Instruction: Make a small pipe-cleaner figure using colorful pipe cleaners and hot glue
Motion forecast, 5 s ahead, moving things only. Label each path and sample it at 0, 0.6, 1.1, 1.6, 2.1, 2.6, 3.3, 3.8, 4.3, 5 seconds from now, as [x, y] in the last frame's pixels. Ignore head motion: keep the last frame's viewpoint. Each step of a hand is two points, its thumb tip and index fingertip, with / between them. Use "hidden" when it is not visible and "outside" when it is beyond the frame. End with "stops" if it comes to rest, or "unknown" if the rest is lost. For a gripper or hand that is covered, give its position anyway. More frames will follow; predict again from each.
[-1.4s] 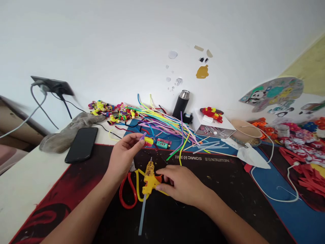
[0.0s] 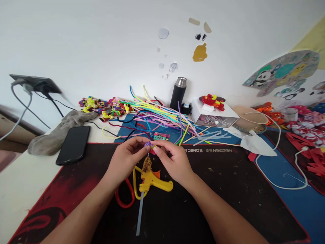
small purple, yellow and pink pipe-cleaner figure: [151, 147] [150, 147] [151, 146] [151, 145] [152, 146] [155, 151] [155, 154] [155, 153] [155, 155] [155, 157]
left hand: [154, 146]/[151, 143] [152, 145]/[148, 142] [151, 144]/[147, 141] [152, 143]/[148, 140] [152, 143]/[150, 140] [155, 150]/[152, 148] [157, 153]/[155, 150] [155, 151]/[152, 149] [156, 151]/[153, 150] [156, 153]/[153, 152]
right hand: [154, 147]/[149, 143] [152, 155]/[147, 141] [150, 157]/[146, 141] [151, 157]/[147, 141] [158, 147]/[153, 142] [156, 148]/[153, 146] [156, 149]/[155, 148] [158, 145]/[155, 146] [156, 148]/[155, 148] [157, 152]/[154, 150]

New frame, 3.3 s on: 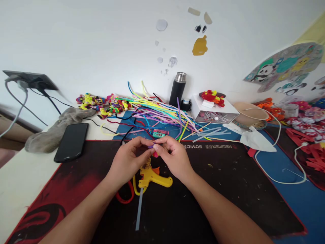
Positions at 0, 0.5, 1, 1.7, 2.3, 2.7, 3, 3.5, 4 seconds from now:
right hand: [155, 145]/[153, 144] [157, 142]/[154, 143] [154, 145]/[154, 144] [156, 148]/[153, 147] [156, 148]/[154, 148] [155, 148]/[153, 149] [156, 146]/[152, 146] [155, 145]/[154, 144] [155, 142]/[160, 147]

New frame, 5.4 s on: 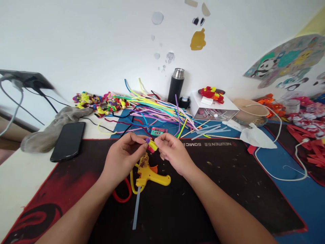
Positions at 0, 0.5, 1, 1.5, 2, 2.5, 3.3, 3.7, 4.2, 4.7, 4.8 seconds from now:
left hand: [150, 144]/[144, 145] [151, 144]/[149, 134] [152, 146]/[151, 140] [149, 141]/[146, 137] [149, 142]/[146, 138] [149, 142]/[146, 138] [152, 146]/[145, 143] [152, 148]/[147, 143] [153, 149]/[148, 145] [153, 148]/[150, 142] [154, 147]/[150, 138]
right hand: [153, 137]/[158, 144] [153, 138]/[153, 146] [153, 139]/[156, 148] [148, 144]/[149, 139] [149, 144]/[148, 141] [149, 145]/[148, 143] [151, 142]/[147, 145] [149, 143]/[149, 144] [149, 143]/[151, 146] [149, 143]/[151, 145] [149, 143]/[152, 143]

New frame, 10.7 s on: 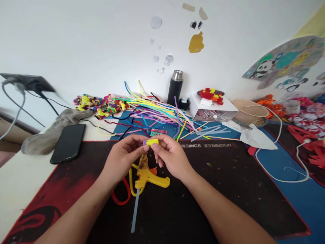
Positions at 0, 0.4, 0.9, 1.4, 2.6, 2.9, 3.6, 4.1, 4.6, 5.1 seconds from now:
left hand: [152, 146]/[148, 142] [153, 147]/[147, 143] [154, 149]/[148, 141] [154, 150]/[146, 145] [151, 146]/[148, 140] [152, 146]/[146, 144] [152, 147]/[147, 145] [151, 147]/[151, 144] [150, 147]/[149, 146] [150, 143]/[149, 149]
right hand: [150, 143]/[150, 142] [149, 144]/[150, 143] [150, 143]/[151, 143] [149, 145]/[150, 147] [150, 142]/[150, 142] [149, 143]/[149, 144] [151, 141]/[151, 147] [151, 140]/[154, 150] [151, 141]/[152, 150] [147, 145]/[150, 150]

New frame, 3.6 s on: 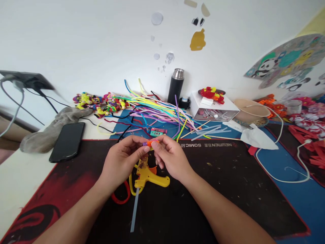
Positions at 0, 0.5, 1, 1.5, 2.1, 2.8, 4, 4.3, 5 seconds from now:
left hand: [152, 146]/[147, 145] [151, 147]/[151, 143] [150, 147]/[149, 145] [150, 142]/[149, 148] [151, 147]/[150, 146] [149, 143]/[148, 145] [156, 154]/[150, 146] [153, 148]/[144, 145] [152, 148]/[150, 140]
right hand: [151, 141]/[151, 146] [151, 140]/[154, 149] [151, 140]/[152, 149] [147, 145]/[150, 149] [148, 144]/[151, 150] [149, 142]/[150, 149] [155, 137]/[156, 155] [154, 138]/[153, 153] [155, 137]/[155, 157]

